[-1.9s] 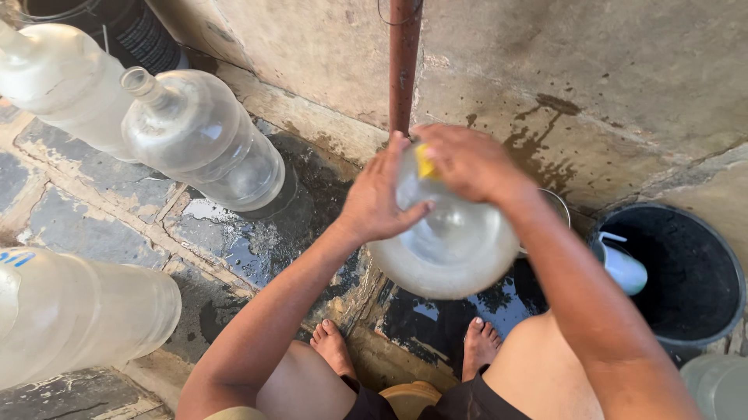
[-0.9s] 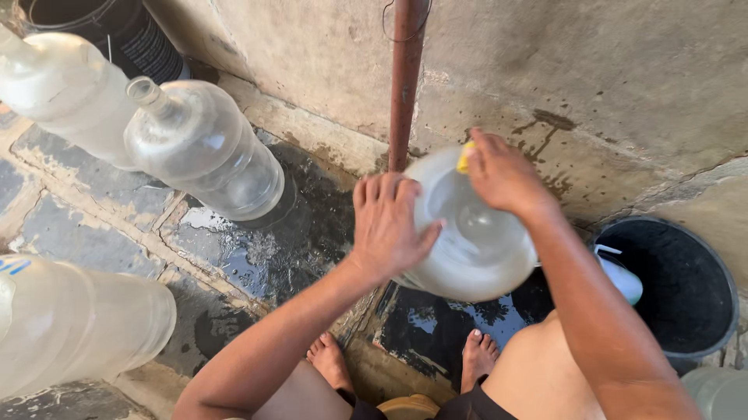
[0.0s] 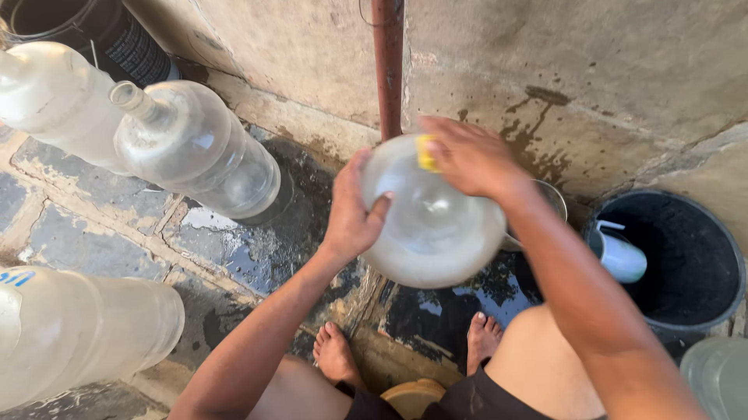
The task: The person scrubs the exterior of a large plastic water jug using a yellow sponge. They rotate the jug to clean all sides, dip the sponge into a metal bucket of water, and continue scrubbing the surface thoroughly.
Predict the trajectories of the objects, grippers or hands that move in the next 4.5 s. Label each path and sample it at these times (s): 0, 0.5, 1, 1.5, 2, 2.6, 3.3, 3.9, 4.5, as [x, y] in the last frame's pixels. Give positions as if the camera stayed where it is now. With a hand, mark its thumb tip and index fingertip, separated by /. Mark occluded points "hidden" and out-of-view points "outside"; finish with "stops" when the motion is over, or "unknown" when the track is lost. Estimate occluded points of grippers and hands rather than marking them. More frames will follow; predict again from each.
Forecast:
clear plastic water jug: [430, 212] [403, 212] [418, 200] [415, 207] [403, 207] [397, 201] [402, 203] stops
yellow sponge: [428, 153] [421, 168] [449, 161] [416, 159] [437, 163] [441, 170] [439, 188] [434, 181] [393, 159]
left hand: [390, 201]/[367, 154] [400, 203]/[395, 158] [411, 230]/[410, 193] [426, 288]/[440, 225] [394, 229]/[377, 222] [374, 212]/[378, 178] [357, 204]/[340, 159] [358, 214]/[345, 164] [364, 218]/[336, 164]
right hand: [430, 151]/[427, 122] [427, 167]/[429, 128] [448, 159]/[456, 116] [418, 153]/[407, 129] [442, 150]/[444, 121] [439, 182]/[438, 135] [447, 199]/[433, 172] [434, 200]/[432, 185] [408, 170]/[388, 158]

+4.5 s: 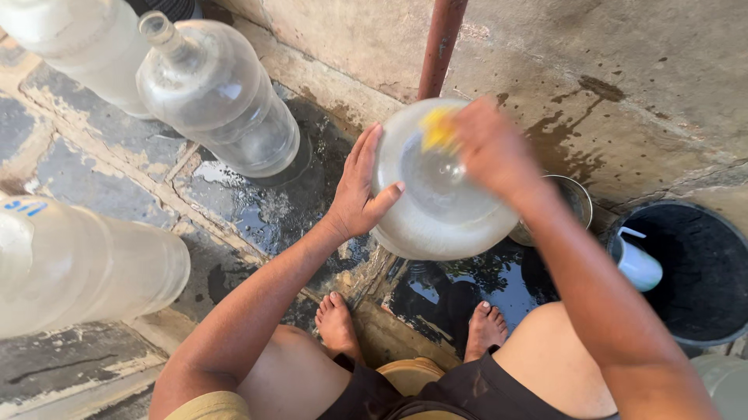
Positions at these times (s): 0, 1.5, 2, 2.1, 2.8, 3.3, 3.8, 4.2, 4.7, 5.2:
clear plastic water jug: [444, 181] [444, 182] [445, 176] [442, 183] [451, 180] [438, 169] [453, 186] [441, 186] [422, 181] [419, 182]
yellow sponge: [439, 129] [456, 106] [466, 110] [474, 120] [397, 151] [449, 167] [458, 147] [433, 130] [414, 126] [449, 162]
left hand: [400, 190]/[375, 129] [393, 183]/[373, 127] [387, 173]/[366, 125] [390, 176]/[369, 125] [392, 176]/[371, 128] [469, 210]/[460, 149] [463, 162]/[453, 110] [424, 152]/[420, 103] [423, 147]/[408, 94] [437, 183]/[443, 130]
right hand: [454, 143]/[434, 128] [462, 122]/[460, 95] [455, 127]/[478, 84] [445, 128]/[481, 81] [393, 169]/[404, 111] [480, 154]/[504, 113] [480, 148]/[515, 115] [461, 174]/[497, 113] [460, 171]/[485, 120] [458, 156]/[479, 113]

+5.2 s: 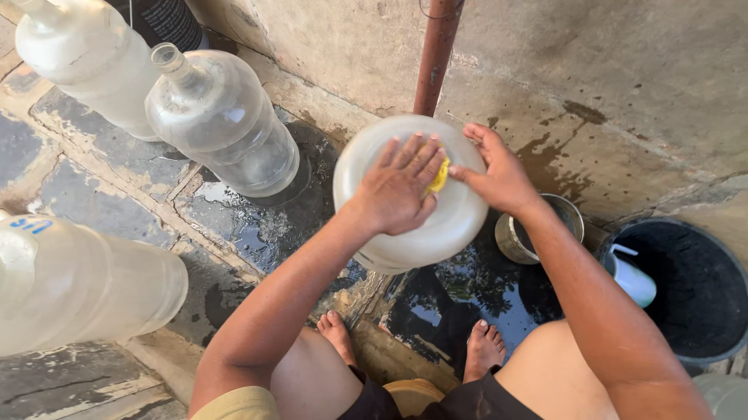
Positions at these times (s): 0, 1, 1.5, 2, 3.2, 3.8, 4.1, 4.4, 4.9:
clear plastic water jug: [410, 195] [392, 204] [403, 191] [425, 191] [436, 189] [443, 197] [444, 193] [439, 194] [415, 205]
yellow sponge: [438, 175] [374, 142] [369, 146] [398, 126] [426, 125] [435, 126] [460, 132] [456, 188] [449, 163]
left hand: [428, 195]/[432, 145] [383, 181]/[348, 132] [376, 164]/[360, 118] [407, 135]/[379, 104] [449, 129]/[432, 74] [451, 160]/[434, 109] [464, 191]/[456, 138] [461, 241]/[446, 185] [475, 165]/[465, 127]
right hand: [447, 170]/[467, 129] [449, 172]/[466, 147] [449, 164]/[465, 132] [466, 157]/[470, 123] [497, 143]/[490, 124] [489, 147]/[490, 132] [490, 145]/[486, 130] [486, 144]/[483, 128] [479, 131]/[478, 117]

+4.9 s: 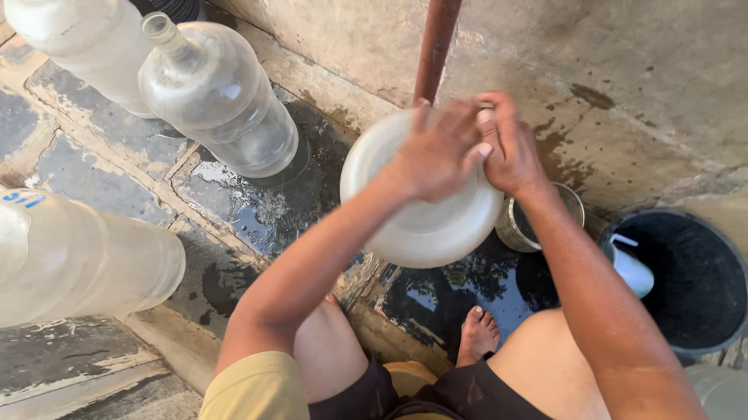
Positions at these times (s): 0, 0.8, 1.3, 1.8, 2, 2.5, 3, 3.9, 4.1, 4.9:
clear plastic water jug: [422, 189] [445, 180] [436, 194] [469, 199] [477, 199] [400, 222] [406, 207] [396, 214] [388, 214] [394, 212]
yellow sponge: [458, 145] [447, 98] [466, 124] [545, 132] [579, 124] [500, 179] [618, 247] [684, 211] [614, 204] [425, 187]
pale blue plastic water scoop: [632, 271] [632, 271] [632, 271] [632, 271] [632, 271] [632, 271] [648, 257] [644, 215] [552, 203] [630, 249]
left hand: [486, 147]/[475, 108] [460, 147]/[457, 91] [455, 159]/[454, 102] [373, 161]/[363, 158] [384, 199]/[399, 202] [333, 212]/[313, 218] [390, 189]/[363, 173] [461, 214]/[448, 189] [458, 212]/[443, 187] [375, 180]/[367, 169]
right hand: [489, 112]/[488, 97] [491, 130]/[496, 106] [461, 158]/[472, 101] [538, 139]/[553, 125] [581, 133]/[588, 127] [502, 185]/[504, 170] [610, 252]/[622, 241] [668, 220]/[676, 192] [529, 197]/[518, 177] [415, 200]/[429, 181]

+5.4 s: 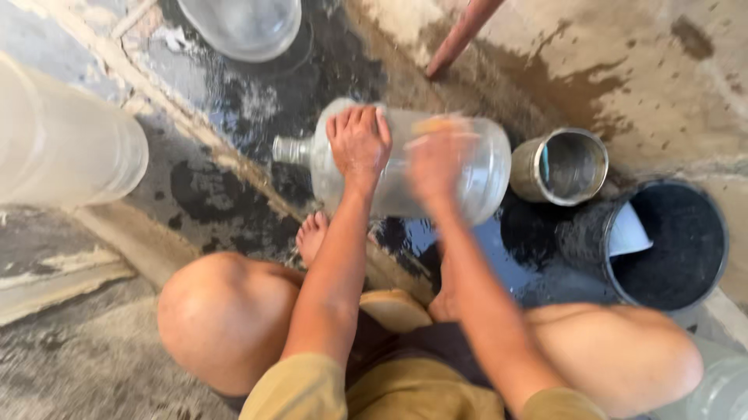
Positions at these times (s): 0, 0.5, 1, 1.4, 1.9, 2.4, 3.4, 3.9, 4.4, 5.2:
clear plastic water jug: [407, 163] [406, 164] [424, 170] [445, 167] [375, 46] outside stops
yellow sponge: [435, 126] [400, 121] [440, 134] [497, 132] [431, 198] [398, 254] [600, 127] [629, 168] [600, 156] [486, 119]
plastic water jug with blue US lettering: [61, 138] [61, 138] [61, 138] [61, 138] [61, 138] [61, 138] [518, 116] [431, 111] [410, 155] [461, 152]
left hand: [379, 107]/[373, 103] [344, 125]/[326, 106] [321, 143]/[320, 153] [349, 147]/[333, 134] [411, 3]/outside unknown
right hand: [419, 143]/[438, 117] [393, 143]/[408, 115] [417, 156]/[441, 128] [474, 143]/[496, 124] [441, 210]/[438, 200] [411, 261]/[409, 248] [570, 142]/[583, 128] [633, 161]/[632, 159] [600, 152]/[607, 153] [473, 145]/[501, 113]

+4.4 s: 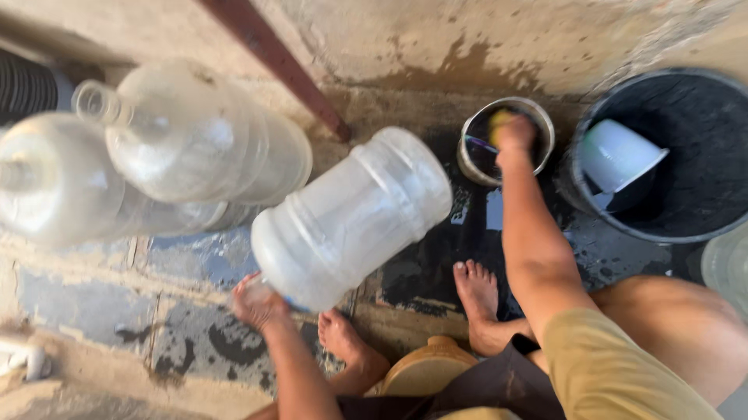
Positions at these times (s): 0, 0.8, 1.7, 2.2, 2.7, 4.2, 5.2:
yellow sponge: [501, 123] [346, 179] [442, 142] [359, 192] [289, 208] [424, 209] hidden
plastic water jug with blue US lettering: [351, 219] [380, 196] [359, 216] [318, 246] [344, 229] [359, 229] [340, 234]
left hand: [246, 290]/[244, 283] [287, 246]/[280, 248] [302, 216]/[288, 208] [352, 212]/[333, 195] [290, 222]/[280, 210] [430, 232]/[421, 197] [342, 205]/[312, 194]
right hand: [498, 120]/[507, 115] [351, 205]/[354, 167] [417, 164]/[435, 136] [371, 203]/[368, 177] [404, 188]/[435, 171] [451, 206]/[479, 191] [430, 230]/[453, 204]

